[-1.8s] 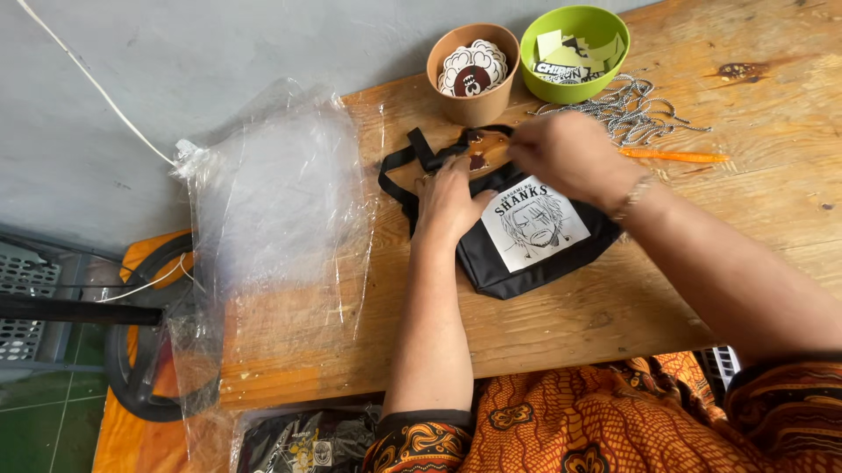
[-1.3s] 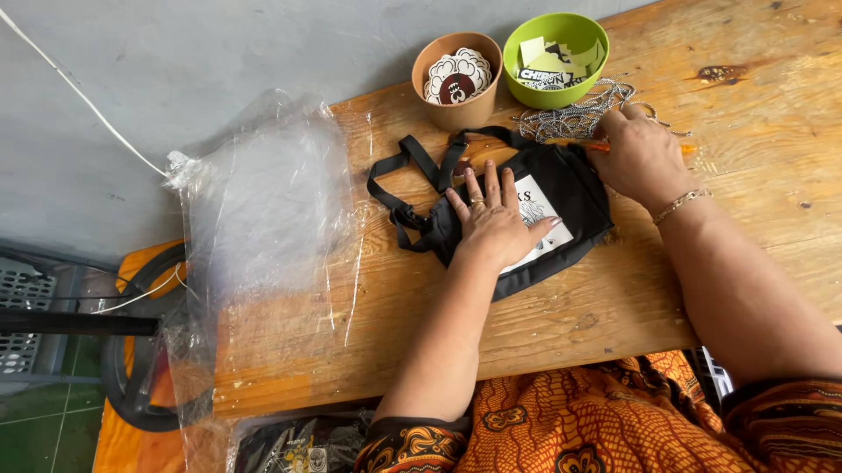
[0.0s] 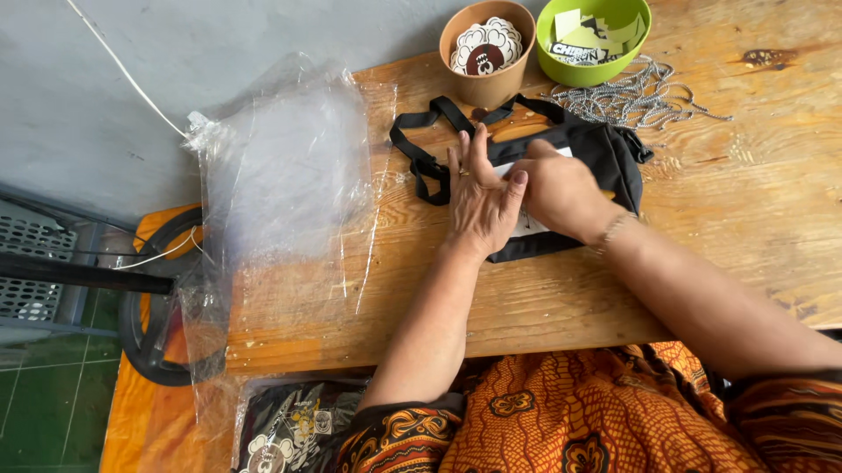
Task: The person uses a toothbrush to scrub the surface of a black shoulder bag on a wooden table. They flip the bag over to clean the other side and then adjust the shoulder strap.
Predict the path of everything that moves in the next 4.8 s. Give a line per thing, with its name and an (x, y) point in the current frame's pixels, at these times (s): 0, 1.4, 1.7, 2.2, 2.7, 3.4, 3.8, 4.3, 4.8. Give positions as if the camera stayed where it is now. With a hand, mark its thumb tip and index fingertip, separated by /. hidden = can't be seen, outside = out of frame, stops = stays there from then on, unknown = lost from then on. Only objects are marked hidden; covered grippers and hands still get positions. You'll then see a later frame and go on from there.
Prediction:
black shoulder bag: (550, 191) (545, 187) (531, 188) (520, 188) (517, 188) (522, 187) (522, 184) (524, 182) (529, 180)
orange toothbrush: (568, 189) (549, 180) (633, 153) (618, 156) (605, 158) (600, 204) (521, 202) (539, 118) (529, 143)
left hand: (523, 174)/(485, 131) (531, 212)/(478, 132) (530, 199)/(496, 145) (521, 206)/(489, 147) (521, 200)/(486, 145) (498, 160)/(487, 146) (484, 154)/(482, 144) (530, 197)/(520, 165) (533, 198)/(521, 162)
right hand: (515, 183)/(514, 181) (518, 186)/(514, 182) (620, 152)/(610, 151) (606, 130)/(606, 123) (610, 160)/(606, 161) (611, 198)/(607, 198) (494, 212)/(491, 209) (547, 126)/(537, 110) (531, 147)/(524, 143)

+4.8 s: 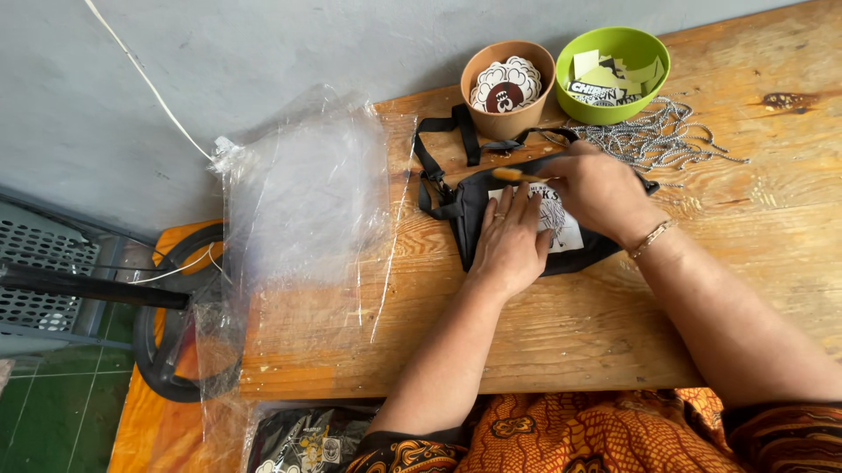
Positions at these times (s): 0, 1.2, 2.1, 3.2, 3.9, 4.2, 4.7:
orange toothbrush: (547, 180) (543, 246) (629, 174) (613, 255) (623, 210) (620, 183) (621, 181)
left hand: (551, 233)/(539, 196) (485, 181)/(467, 171) (564, 237)/(500, 183) (554, 214)/(504, 175) (580, 266)/(508, 183) (581, 264)/(501, 182) (584, 270)/(500, 173)
right hand: (549, 182)/(541, 177) (543, 243)/(534, 242) (646, 173)/(644, 172) (631, 250)/(633, 258) (639, 209)/(636, 209) (636, 182)/(630, 178) (568, 183)/(563, 180)

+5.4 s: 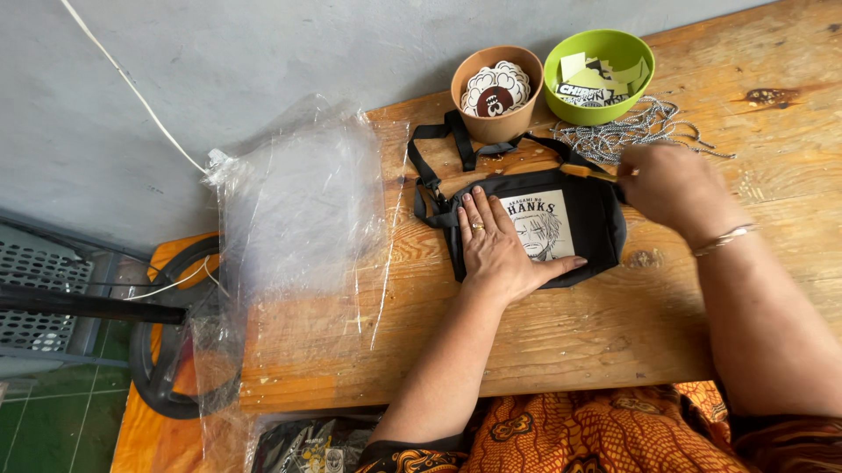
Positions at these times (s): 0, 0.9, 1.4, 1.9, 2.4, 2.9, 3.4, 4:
orange toothbrush: (613, 179) (571, 173) (514, 196) (532, 199) (523, 208) (527, 248) (606, 234) (617, 211)
left hand: (581, 262)/(486, 194) (585, 262)/(500, 209) (447, 193)/(457, 165) (463, 190)/(461, 164) (461, 186)/(494, 175) (483, 188)/(494, 182) (505, 198)/(501, 181) (539, 239)/(515, 192)
right hand: (628, 180)/(623, 178) (588, 178)/(579, 176) (517, 198)/(515, 193) (539, 203)/(539, 203) (530, 212)/(528, 212) (536, 252)/(530, 253) (626, 231)/(614, 228) (644, 207)/(626, 201)

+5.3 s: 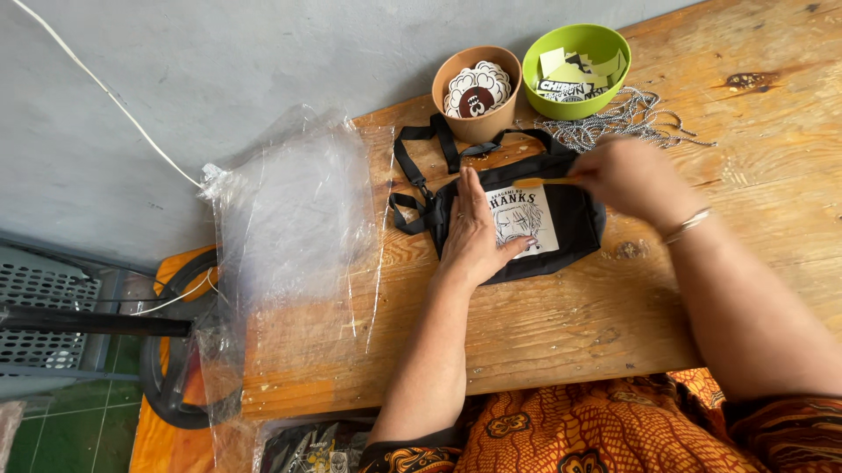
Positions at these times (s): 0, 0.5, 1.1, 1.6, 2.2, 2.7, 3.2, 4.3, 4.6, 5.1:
black shoulder bag: (520, 219) (518, 217) (519, 217) (521, 215) (480, 212) (524, 250) (523, 260) (513, 236) (508, 249) (508, 245)
orange toothbrush: (574, 181) (611, 166) (624, 148) (597, 146) (571, 147) (592, 146) (619, 156) (583, 130) (574, 157) (553, 182)
left hand: (534, 239)/(471, 167) (534, 242)/(458, 171) (532, 241)/(470, 172) (531, 209)/(506, 179) (437, 182)/(426, 151) (452, 216)/(451, 189) (440, 210)/(442, 223) (438, 204)/(437, 192) (460, 215)/(441, 218) (449, 199)/(439, 193)
right hand: (578, 180)/(574, 174) (628, 163)/(617, 162) (620, 178)/(646, 173) (570, 178)/(592, 172) (542, 170)/(530, 162) (574, 165)/(583, 170) (591, 166)/(649, 185) (601, 143)/(589, 132) (562, 160)/(578, 155) (544, 195)/(543, 175)

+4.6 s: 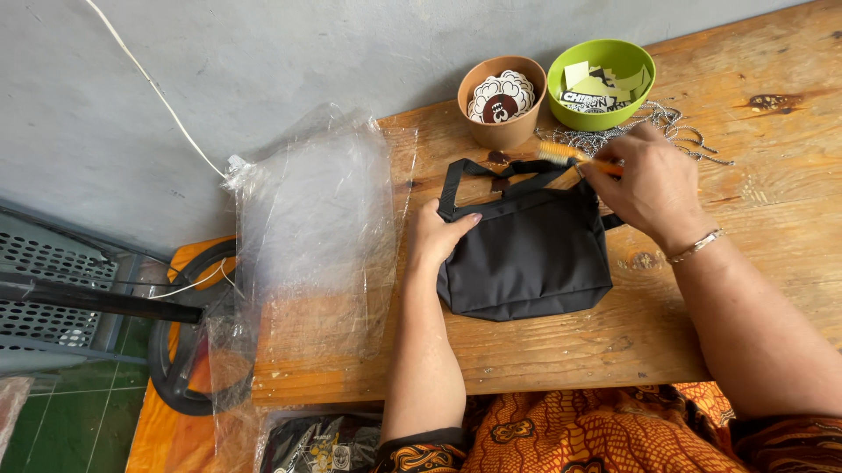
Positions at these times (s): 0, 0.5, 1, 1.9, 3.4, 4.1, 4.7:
black shoulder bag: (525, 252) (524, 249) (527, 243) (535, 243) (543, 257) (549, 268) (539, 250)
orange toothbrush: (596, 164) (573, 189) (582, 179) (571, 192) (604, 153) (570, 159) (568, 144)
left hand: (479, 217)/(460, 219) (469, 201)/(460, 194) (462, 194)/(457, 193) (496, 196)/(471, 181) (576, 267)/(529, 209) (574, 267)/(541, 227) (537, 229)/(512, 194)
right hand: (583, 167)/(599, 163) (563, 201)/(563, 182) (576, 195)/(573, 172) (565, 200)/(571, 188) (588, 169)/(590, 160) (567, 182)/(573, 164) (562, 161)/(580, 119)

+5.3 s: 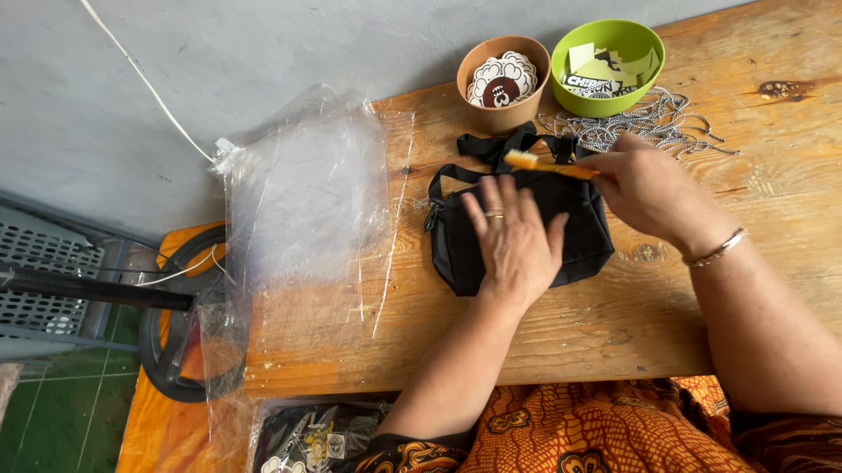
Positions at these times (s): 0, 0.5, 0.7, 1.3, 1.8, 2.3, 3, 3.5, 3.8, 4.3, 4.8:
orange toothbrush: (568, 169) (549, 195) (626, 178) (603, 186) (590, 222) (603, 215) (590, 262) (631, 180) (611, 217) (633, 186) (645, 211)
left hand: (563, 215)/(526, 191) (570, 244)/(485, 173) (573, 241)/(485, 179) (570, 238)/(504, 174) (569, 246)/(507, 177) (529, 198)/(507, 178) (525, 196)/(496, 175) (532, 208)/(493, 174) (520, 201)/(496, 174) (527, 205)/(493, 172) (538, 210)/(494, 173)
right hand: (596, 178)/(573, 164) (563, 198)/(554, 201) (658, 176)/(637, 172) (616, 191)/(609, 184) (613, 226)/(602, 224) (639, 219)/(628, 217) (617, 262)/(621, 269) (656, 185)/(660, 183) (647, 213)/(637, 218) (660, 189)/(660, 187) (679, 208)/(671, 208)

